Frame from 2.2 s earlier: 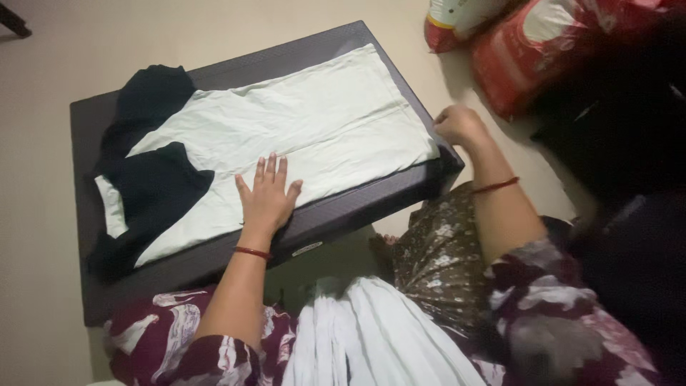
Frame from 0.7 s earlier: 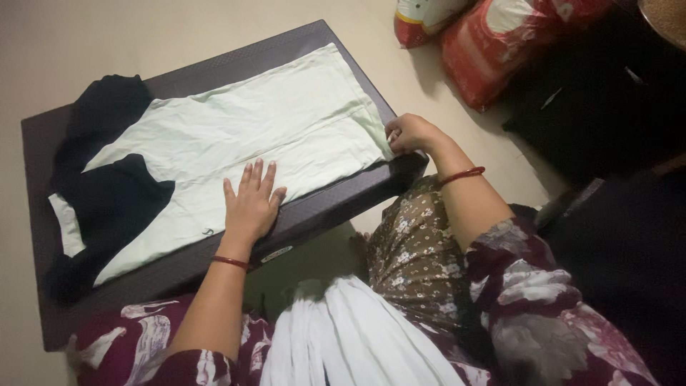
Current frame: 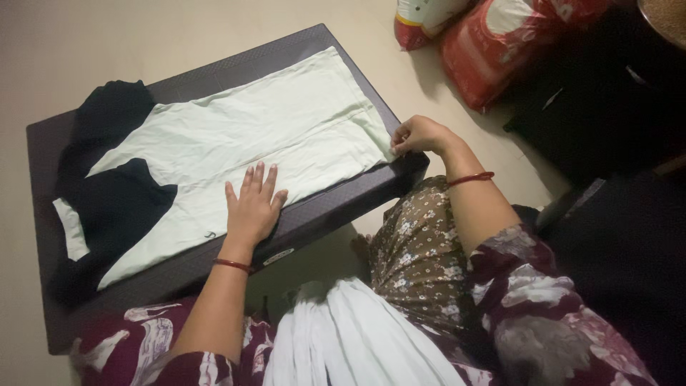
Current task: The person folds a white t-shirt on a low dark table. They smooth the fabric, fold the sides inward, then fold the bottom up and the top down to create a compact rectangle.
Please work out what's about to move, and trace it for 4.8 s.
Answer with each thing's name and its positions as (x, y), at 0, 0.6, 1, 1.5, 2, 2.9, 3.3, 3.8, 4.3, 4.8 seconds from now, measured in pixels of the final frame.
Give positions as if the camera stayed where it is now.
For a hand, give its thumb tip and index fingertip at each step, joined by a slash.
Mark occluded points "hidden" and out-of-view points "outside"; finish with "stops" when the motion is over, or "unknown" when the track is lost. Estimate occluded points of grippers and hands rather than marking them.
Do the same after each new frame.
right hand: (396, 154)/(393, 151) (388, 154)/(386, 145) (405, 155)/(407, 146) (400, 145)/(404, 138) (394, 140)/(387, 142) (396, 147)/(394, 142) (406, 149)/(403, 143) (385, 109)/(388, 107) (372, 99)/(381, 98) (374, 107)/(375, 102)

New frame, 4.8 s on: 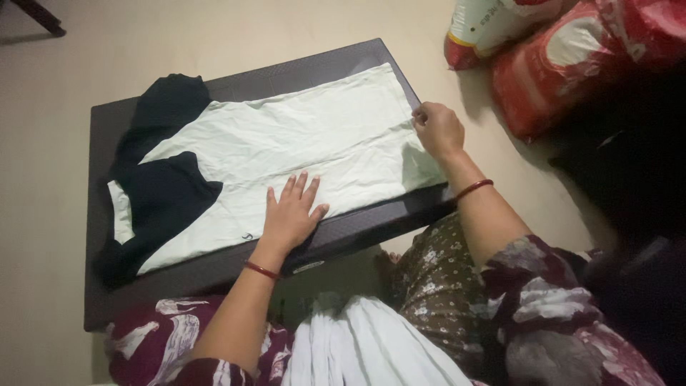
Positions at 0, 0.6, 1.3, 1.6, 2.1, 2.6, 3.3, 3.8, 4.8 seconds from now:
left hand: (326, 206)/(315, 177) (340, 219)/(334, 180) (331, 208)/(328, 201) (305, 201)/(285, 172) (235, 203)/(204, 186) (143, 203)/(122, 202) (143, 212)/(130, 212) (299, 212)/(290, 181) (307, 215)/(294, 184)
right hand: (417, 122)/(419, 117) (452, 171)/(453, 166) (330, 184)/(328, 161) (370, 158)/(382, 129) (375, 150)/(390, 121) (380, 149)/(391, 119) (381, 161)/(393, 132) (328, 199)/(325, 168) (392, 160)/(410, 132)

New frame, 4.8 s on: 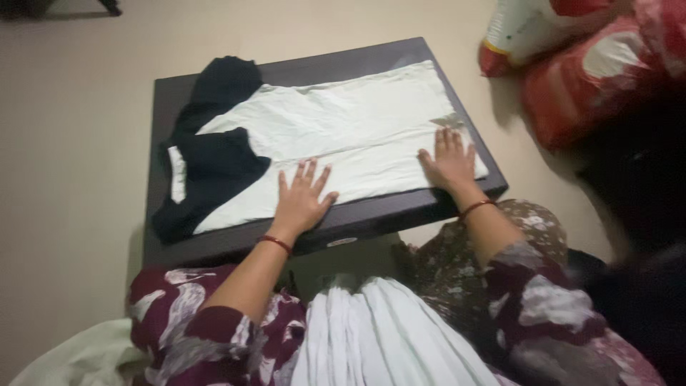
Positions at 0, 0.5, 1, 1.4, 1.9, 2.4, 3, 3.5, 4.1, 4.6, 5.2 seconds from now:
white t-shirt with black sleeves: (316, 138) (316, 138) (294, 134) (299, 129) (298, 126) (300, 130) (315, 133) (322, 134) (315, 135) (310, 135) (309, 134)
left hand: (337, 194)/(328, 164) (332, 188)/(319, 162) (168, 171)/(166, 168) (187, 175)/(176, 176) (200, 171)/(190, 170) (199, 184)/(190, 175) (192, 179)/(192, 174) (195, 187)/(192, 184) (197, 191)/(185, 187) (206, 191)/(200, 183) (206, 188)/(200, 179)
right hand: (421, 152)/(441, 128) (430, 143)/(443, 125) (217, 130)/(209, 124) (188, 125)/(200, 124) (187, 129)/(193, 127) (189, 113)/(187, 107) (268, 137)/(271, 139) (281, 147)/(292, 157) (289, 159)/(300, 167) (230, 213)/(244, 192) (251, 174)/(254, 168)

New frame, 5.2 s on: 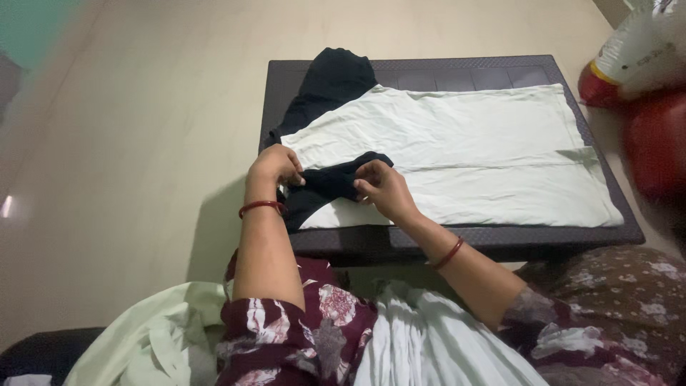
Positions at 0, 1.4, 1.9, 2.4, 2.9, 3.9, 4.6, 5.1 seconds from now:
left hand: (301, 185)/(297, 174) (297, 194)/(312, 190) (300, 177)/(291, 177) (307, 181)/(300, 173) (336, 171)/(326, 165) (382, 186)/(364, 154) (372, 191)/(355, 156) (350, 168)/(325, 144)
right hand: (357, 182)/(359, 176) (363, 197)/(360, 192) (384, 155)/(392, 165) (363, 147)/(375, 157) (358, 160)/(355, 152) (416, 194)/(420, 162) (527, 179)/(550, 156) (529, 178)/(554, 155)

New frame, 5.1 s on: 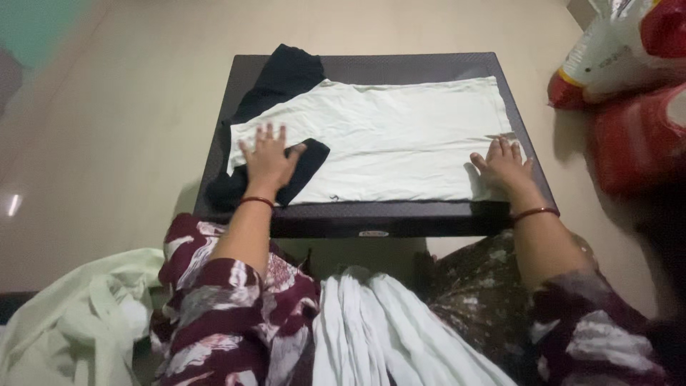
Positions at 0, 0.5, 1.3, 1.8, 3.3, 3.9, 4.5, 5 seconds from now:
white t-shirt with black sleeves: (367, 139) (367, 139) (367, 139) (378, 137) (362, 158) (365, 159) (366, 161) (366, 166)
left hand: (303, 147)/(281, 125) (298, 139)/(267, 124) (187, 86)/(227, 85) (207, 89)/(247, 88) (240, 107)/(264, 107) (283, 165)/(284, 160) (321, 194)/(308, 181) (220, 130)/(226, 134)
right hand: (473, 159)/(497, 138) (479, 158)/(497, 149) (352, 71)/(351, 61) (317, 61)/(315, 56) (493, 116)/(491, 117) (488, 149)/(487, 147) (496, 151)/(489, 148) (490, 156)/(482, 146)

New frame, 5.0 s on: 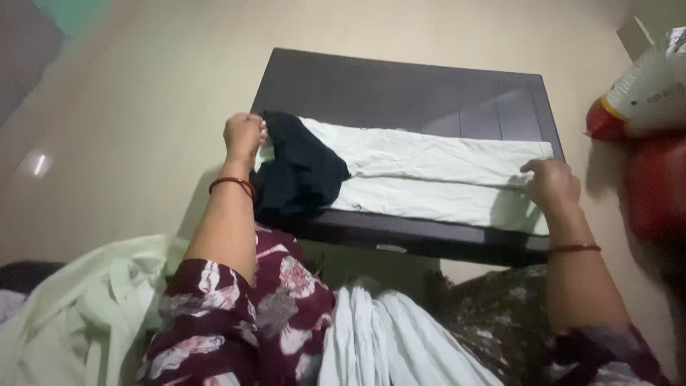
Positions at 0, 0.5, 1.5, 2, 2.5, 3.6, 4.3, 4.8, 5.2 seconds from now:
left hand: (258, 118)/(264, 124) (270, 121)/(261, 125) (261, 120)/(262, 112) (268, 122)/(261, 120) (256, 120)/(237, 111) (279, 116)/(265, 101) (288, 210)/(281, 177) (273, 183)/(270, 178) (295, 162)/(290, 157)
right hand: (529, 183)/(521, 171) (416, 186)/(415, 156) (413, 192)/(413, 165) (416, 191)/(417, 163) (479, 171)/(507, 152) (448, 168)/(461, 134) (338, 218)/(329, 197) (332, 228)/(322, 202) (322, 201)/(324, 153)

